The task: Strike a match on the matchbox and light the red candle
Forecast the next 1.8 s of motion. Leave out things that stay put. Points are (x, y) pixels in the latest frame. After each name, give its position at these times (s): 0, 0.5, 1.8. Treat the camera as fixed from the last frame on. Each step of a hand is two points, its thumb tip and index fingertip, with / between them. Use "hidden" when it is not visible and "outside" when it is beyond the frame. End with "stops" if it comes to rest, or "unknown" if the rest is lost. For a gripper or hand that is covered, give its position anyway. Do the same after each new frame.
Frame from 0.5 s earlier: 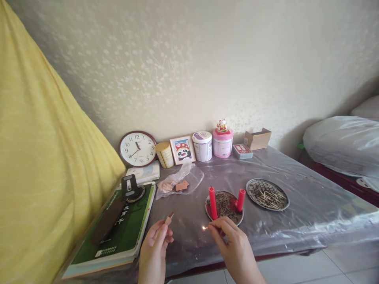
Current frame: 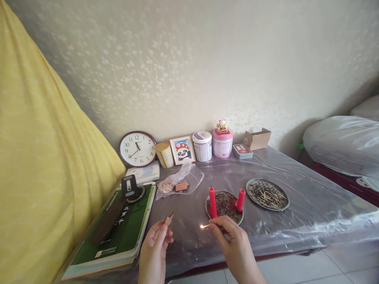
wooden match: (206, 226) (210, 211) (218, 188)
right hand: (212, 224)/(209, 228) (219, 210)/(215, 211) (226, 192)/(225, 191)

